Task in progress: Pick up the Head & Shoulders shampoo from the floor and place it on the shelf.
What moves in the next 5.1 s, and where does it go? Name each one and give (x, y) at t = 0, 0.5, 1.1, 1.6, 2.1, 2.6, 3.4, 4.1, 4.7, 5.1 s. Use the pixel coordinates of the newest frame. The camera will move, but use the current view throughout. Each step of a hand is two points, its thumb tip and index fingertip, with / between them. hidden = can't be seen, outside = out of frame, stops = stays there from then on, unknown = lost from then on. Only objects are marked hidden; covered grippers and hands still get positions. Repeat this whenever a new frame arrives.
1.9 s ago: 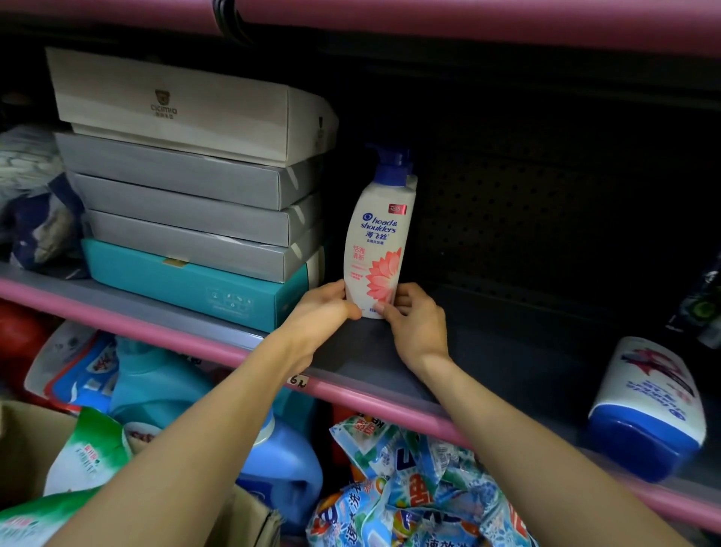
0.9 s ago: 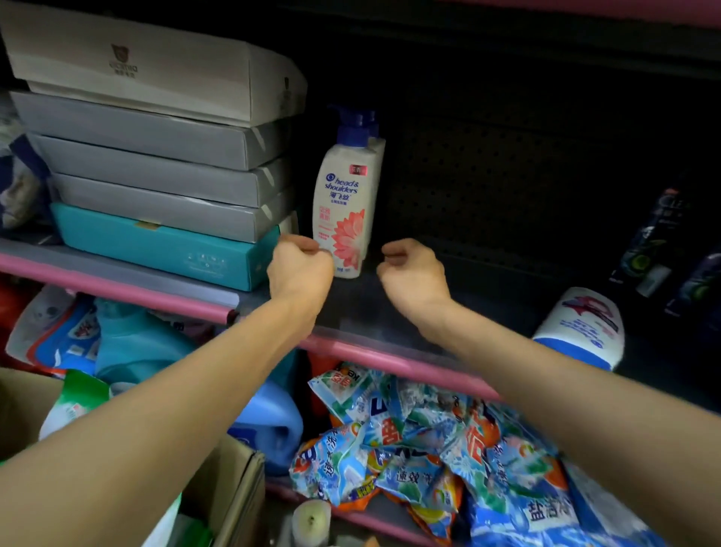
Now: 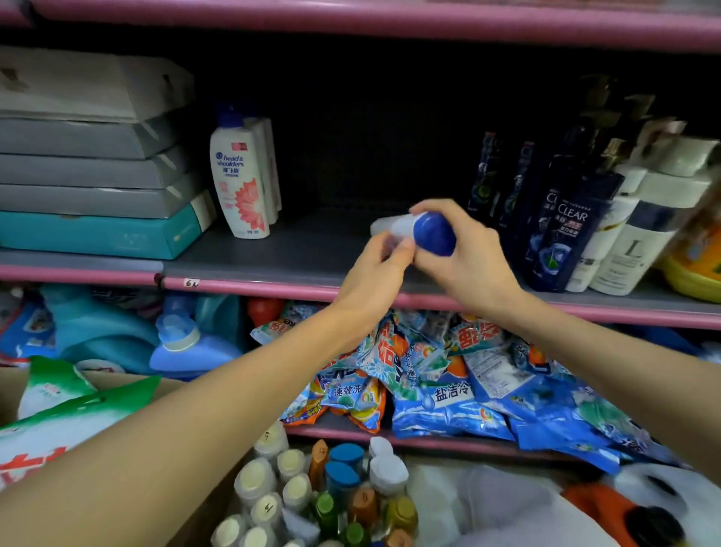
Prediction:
Head & Shoulders bottle with pink swirl: (412, 231) (348, 274) (326, 296) (309, 359) (289, 352) (259, 328) (232, 197) (236, 188) (238, 183) (242, 227)
left hand: (412, 239)/(419, 234) (311, 324)/(295, 252) (303, 389)/(312, 312) (309, 427)/(358, 392) (279, 369)/(333, 367) (237, 332)/(289, 327) (214, 230)/(210, 202) (221, 236)/(214, 214) (213, 231)/(205, 218) (220, 336)/(227, 326)
right hand: (414, 246)/(413, 207) (372, 224)/(371, 227) (384, 193)/(324, 249) (371, 220)/(318, 263) (269, 286)/(333, 197) (232, 288)/(247, 267) (209, 214)/(225, 191) (226, 228)/(244, 221) (232, 227)/(255, 215) (240, 328)/(241, 313)

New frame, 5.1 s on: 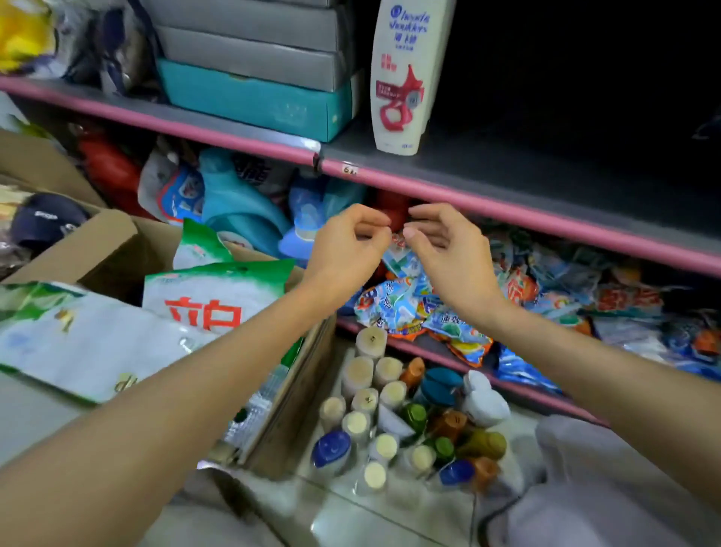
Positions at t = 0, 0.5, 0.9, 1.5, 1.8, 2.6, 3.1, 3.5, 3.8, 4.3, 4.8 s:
Head & Shoulders bottle with pink swirl: (331, 457) (331, 457) (340, 454) (328, 480) (314, 510) (464, 248) (583, 265) (638, 302) (572, 303) (467, 5) (388, 59)
Head & Shoulders bottle with green-yellow label: (453, 475) (453, 475) (443, 481) (443, 496) (460, 501) (662, 199) stops
left hand: (384, 232)/(391, 224) (349, 437)/(348, 423) (346, 459)/(342, 425) (329, 484)/(322, 461) (320, 486)/(302, 461) (429, 123)/(390, 146) (598, 105)/(544, 101) (604, 134)/outside (548, 156)/(608, 33) (438, 40)/outside (367, 98)/(386, 64)
right hand: (408, 228)/(408, 212) (419, 418)/(425, 410) (452, 486)/(442, 447) (455, 487)/(456, 473) (479, 481)/(491, 478) outside/(671, 225) (522, 347)/(524, 225) (478, 352)/(482, 286) (461, 344)/(460, 270) (402, 92)/(445, 30) (368, 97)/(396, 73)

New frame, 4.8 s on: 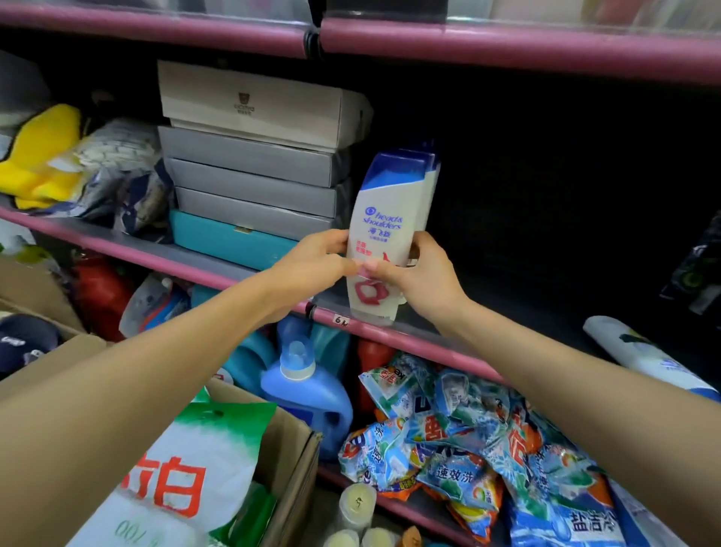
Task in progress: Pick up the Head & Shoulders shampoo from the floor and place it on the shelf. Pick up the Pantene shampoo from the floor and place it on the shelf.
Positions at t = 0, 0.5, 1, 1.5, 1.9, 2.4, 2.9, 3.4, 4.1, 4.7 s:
Head & Shoulders bottle with pink swirl: (382, 239) (392, 238) (393, 236) (403, 238) stops
white Pantene bottle with gold cap: outside outside outside outside outside outside outside outside (415, 529) (472, 487)
white Pantene bottle with gold cap: outside outside outside outside outside outside outside outside (586, 369) (608, 345)
left hand: (361, 264)/(379, 238) (360, 297)/(384, 282) (358, 300)/(388, 283) (366, 401)/(383, 380) outside outside outside outside (393, 450)/(372, 421) (487, 364)/(479, 344)
right hand: (363, 263)/(388, 240) (375, 300)/(388, 283) (375, 298)/(391, 286) (426, 377)/(432, 350) outside outside outside outside (707, 416)/(670, 437) outside/(477, 475)

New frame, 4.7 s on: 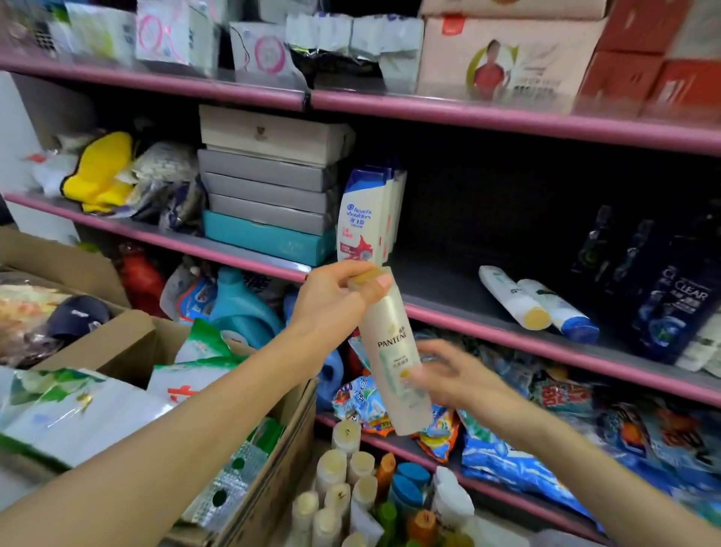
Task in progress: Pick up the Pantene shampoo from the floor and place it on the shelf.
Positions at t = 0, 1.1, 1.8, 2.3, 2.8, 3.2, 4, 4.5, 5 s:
white Pantene bottle with gold cap: (393, 352) (410, 341) (413, 234) (404, 240) stops
white Pantene bottle with gold cap: (514, 298) (514, 298) (514, 298) (514, 298) (514, 298) (514, 298) (505, 291) (433, 403) (402, 454)
left hand: (391, 276)/(390, 269) (430, 286)/(432, 254) (400, 226)/(396, 191) (389, 282)/(399, 263) (388, 289)/(398, 271) (381, 292)/(396, 269) (434, 312)/(450, 300) (405, 436)/(405, 390) (357, 482)/(362, 437)
right hand: (403, 368)/(399, 350) (389, 367)/(395, 345) (400, 261)/(413, 248) (388, 274)/(398, 257) (389, 283)/(397, 267) (387, 286)/(397, 271) (514, 297)/(526, 288) (447, 399)/(449, 380) (447, 433)/(415, 428)

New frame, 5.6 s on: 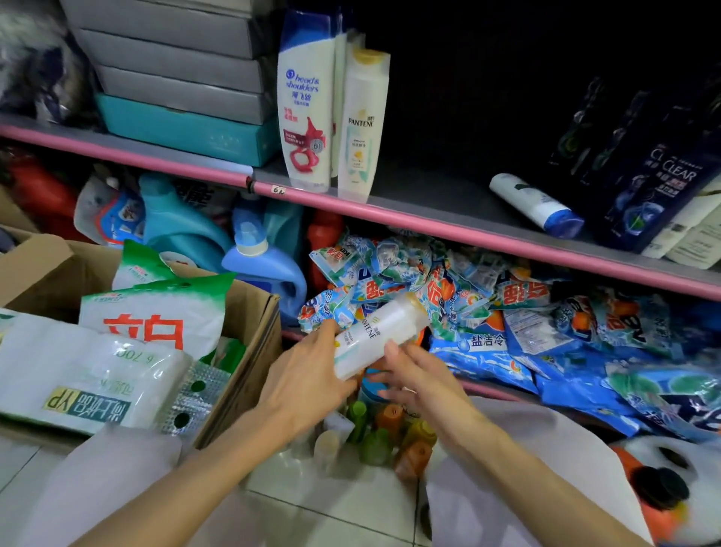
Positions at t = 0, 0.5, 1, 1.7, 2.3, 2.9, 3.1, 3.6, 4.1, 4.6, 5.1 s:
white Pantene bottle with gold cap: (377, 336) (424, 214) (440, 125) (402, 121) (391, 108) stops
left hand: (358, 370)/(344, 330) (407, 284)/(380, 262) (382, 172)/(338, 150) (378, 174)/(337, 156) (376, 175)/(344, 160) (372, 175)/(343, 159) stops
right hand: (385, 337)/(370, 339) (378, 252)/(390, 224) (411, 149)/(435, 119) (381, 170)/(392, 154) (369, 168)/(370, 155) stops

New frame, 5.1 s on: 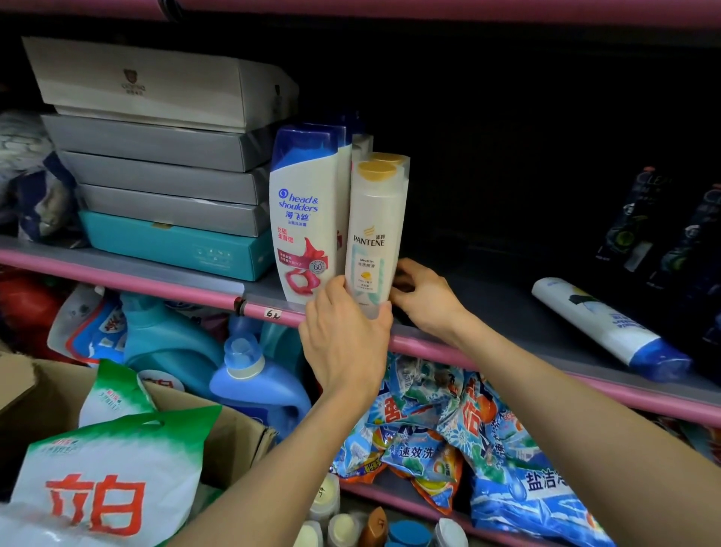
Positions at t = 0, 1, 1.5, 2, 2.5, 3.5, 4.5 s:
white Pantene bottle with gold cap: hidden outside outside outside outside (431, 511) outside
white Pantene bottle with gold cap: hidden outside outside outside outside (712, 419) (712, 419)
left hand: (384, 298)/(346, 278) outside outside outside outside (394, 407)/(372, 375) (430, 418)/(427, 355)
right hand: (378, 284)/(378, 265) outside outside outside outside outside/(418, 441) outside/(403, 508)

